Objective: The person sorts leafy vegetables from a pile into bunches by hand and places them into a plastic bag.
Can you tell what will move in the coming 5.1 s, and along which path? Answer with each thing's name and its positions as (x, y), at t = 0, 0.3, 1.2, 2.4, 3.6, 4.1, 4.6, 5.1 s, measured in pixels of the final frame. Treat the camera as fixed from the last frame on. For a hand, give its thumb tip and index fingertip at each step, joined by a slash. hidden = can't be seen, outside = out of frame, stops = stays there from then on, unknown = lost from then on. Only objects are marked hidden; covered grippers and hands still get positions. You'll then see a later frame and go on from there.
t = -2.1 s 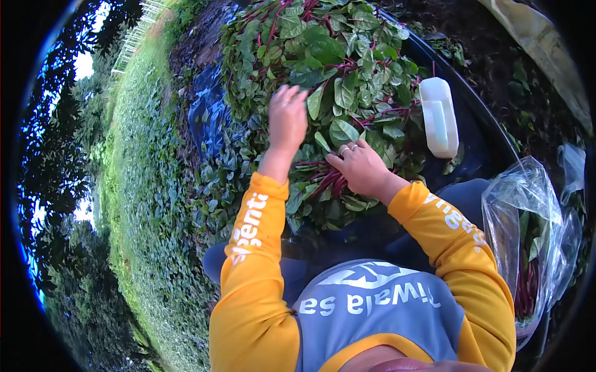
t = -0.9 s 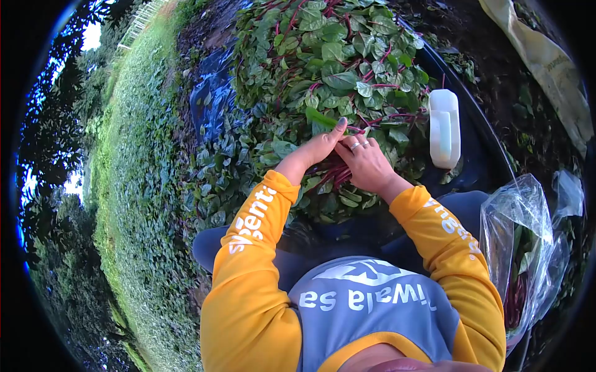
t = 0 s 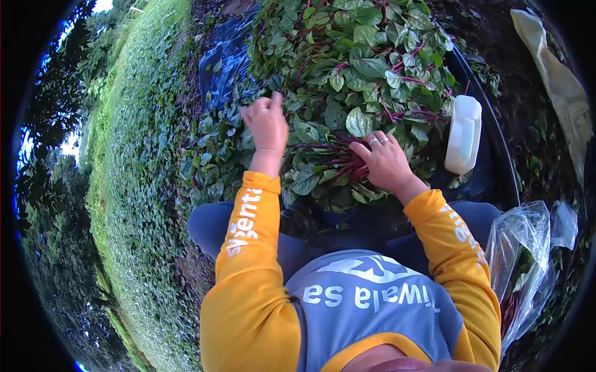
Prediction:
bunch of red-stemmed leafy greens: (348, 166) (347, 166) (344, 167) (347, 166) (372, 165) (357, 157) (348, 164) (348, 167)
left hand: (279, 109)/(281, 98) (326, 131)/(338, 131) (325, 130)/(324, 124) (316, 137)/(322, 135) (403, 79)/(406, 75) (340, 131)/(350, 125) (361, 122)/(354, 130) (303, 87)/(270, 76)
right hand: (371, 164)/(355, 143) (370, 164)/(353, 144) (366, 163)/(352, 148) (367, 161)/(352, 144) (377, 154)/(371, 142) (372, 154)/(362, 125) (365, 159)/(350, 142) (366, 163)/(348, 141)

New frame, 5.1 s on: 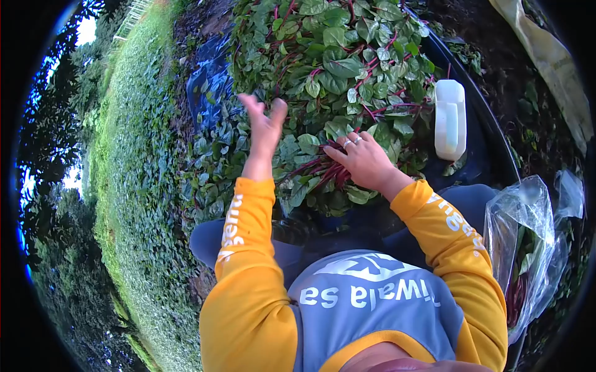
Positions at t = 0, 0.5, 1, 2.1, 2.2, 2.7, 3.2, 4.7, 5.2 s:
bunch of red-stemmed leafy greens: (333, 171) (346, 171) (322, 163) (532, 231) (539, 222) (551, 271) (534, 242) (543, 262) (543, 262)
clear plastic bag: (525, 253) (525, 253) (525, 253) (525, 253) (508, 316) (521, 314) (521, 301) (539, 256) (539, 256)
left hand: (278, 100)/(247, 94) (354, 181)/(340, 153) (330, 197)/(313, 144) (566, 182)/(573, 172) (570, 175)/(576, 162) (561, 230)/(571, 265) (559, 195)/(581, 200) (328, 84)/(331, 61) (318, 105)/(322, 93)
right hand: (350, 164)/(329, 146) (355, 168)/(340, 150) (346, 172)/(328, 149) (537, 299)/(564, 242) (543, 284)/(563, 240) (566, 280)/(565, 270) (532, 281)/(538, 273) (426, 91)/(433, 73) (397, 89)/(393, 69)

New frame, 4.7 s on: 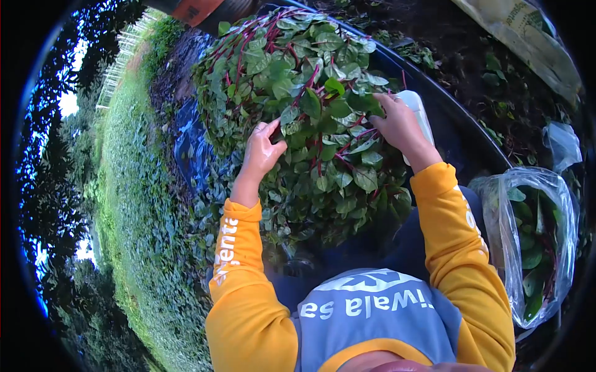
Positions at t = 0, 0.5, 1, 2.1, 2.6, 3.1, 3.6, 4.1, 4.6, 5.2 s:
bunch of red-stemmed leafy greens: hidden hidden hidden (329, 195) (323, 204) (326, 208) (330, 212) (321, 219) (321, 210) (317, 209)
left hand: (283, 142)/(280, 119) (281, 162)/(283, 150) (309, 172)/(309, 162) (294, 172)/(306, 181) (298, 188)/(299, 186) (255, 197)/(254, 195) (270, 212)/(262, 215) (250, 208)/(249, 201) (299, 208)/(303, 202) (301, 202)/(312, 199)
right hand: (373, 118)/(377, 97) (342, 130)/(332, 113) (353, 203)/(340, 202) (343, 176)/(339, 175) (334, 193)/(331, 191) (331, 201)/(329, 202) (337, 203)/(335, 202) (326, 214)/(323, 212) (327, 216)/(322, 212) (331, 213)/(328, 211)

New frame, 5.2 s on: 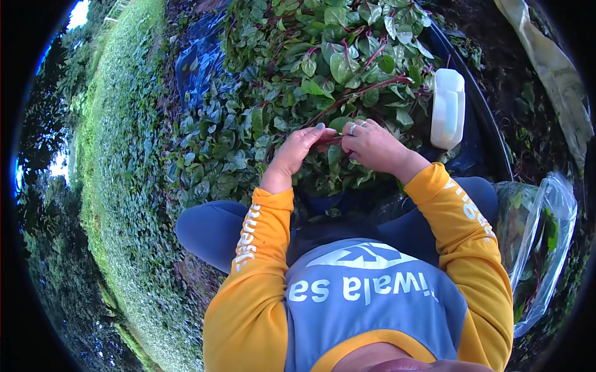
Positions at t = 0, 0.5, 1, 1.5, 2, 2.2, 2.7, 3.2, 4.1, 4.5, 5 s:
bunch of red-stemmed leafy greens: (339, 143) (330, 156) (341, 153) (353, 158) (364, 133) (365, 127) (345, 138) (359, 131) (355, 152) (365, 142) (373, 142)
left hand: (326, 129)/(335, 131) (245, 131)/(234, 133) (335, 136)/(337, 130) (351, 97)/(351, 90) (340, 99)/(344, 94) (337, 112)/(344, 109) (324, 125)/(327, 118) (350, 81)/(348, 70) (362, 95)/(367, 89) (363, 94)/(367, 89) (360, 103)/(360, 97)
right hand: (353, 153)/(352, 150) (348, 165)/(347, 163) (355, 171)/(350, 168) (360, 161)/(356, 157) (380, 114)/(376, 105) (383, 118)/(378, 114) (368, 134)/(362, 130) (380, 124)/(371, 121) (370, 144)/(358, 141) (383, 130)/(381, 127) (399, 130)/(398, 126)

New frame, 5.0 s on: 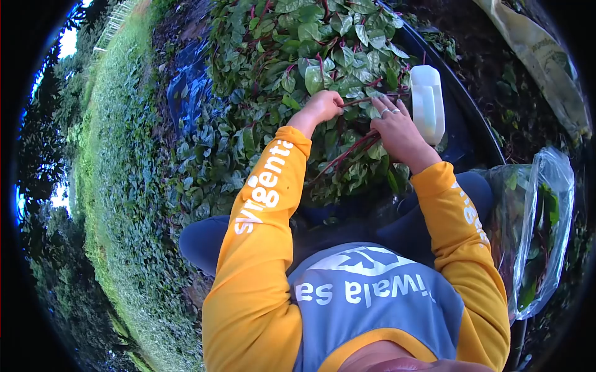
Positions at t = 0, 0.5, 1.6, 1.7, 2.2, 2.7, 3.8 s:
bunch of red-stemmed leafy greens: (356, 147) (352, 156) (345, 160) (344, 157) (339, 167) (341, 156) (340, 149)
left hand: (341, 112)/(341, 106) (338, 146)/(342, 144) (321, 123)/(324, 125) (324, 128)/(326, 131) (287, 130)/(283, 129) (332, 148)/(336, 143) (320, 119)/(330, 111)
right hand: (379, 131)/(378, 128) (375, 140)/(370, 139) (361, 144)/(351, 142) (357, 140)/(348, 138) (350, 150)/(345, 148) (354, 140)/(346, 137) (352, 137)/(347, 131)

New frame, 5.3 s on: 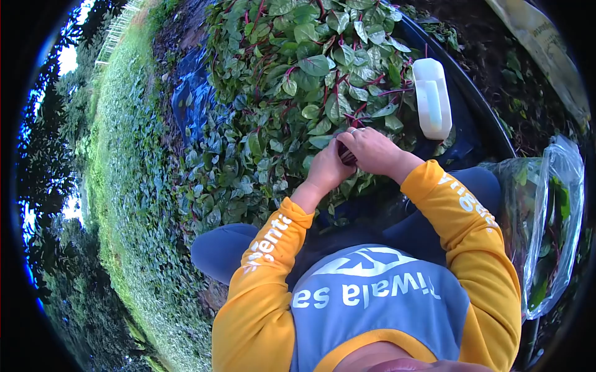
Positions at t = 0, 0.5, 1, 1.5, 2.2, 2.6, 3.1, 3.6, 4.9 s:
bunch of red-stemmed leafy greens: (346, 156) (339, 175) (350, 186) (344, 184) (344, 175) (342, 185) (362, 178) (342, 184) (340, 169)
left hand: (357, 166)/(342, 141) (341, 177)/(342, 165) (348, 110)/(342, 112) (288, 104)/(275, 89) (328, 150)/(335, 147) (278, 119)/(278, 106) (384, 93)/(384, 88) (308, 108)/(312, 98) (306, 93)/(304, 86)
right hand: (354, 155)/(341, 138) (355, 165)/(354, 160) (358, 179)/(358, 179) (354, 172)/(351, 170) (351, 159)/(350, 158) (349, 173)/(346, 172) (342, 158)/(336, 155) (348, 167)/(326, 164) (348, 152)/(349, 149)

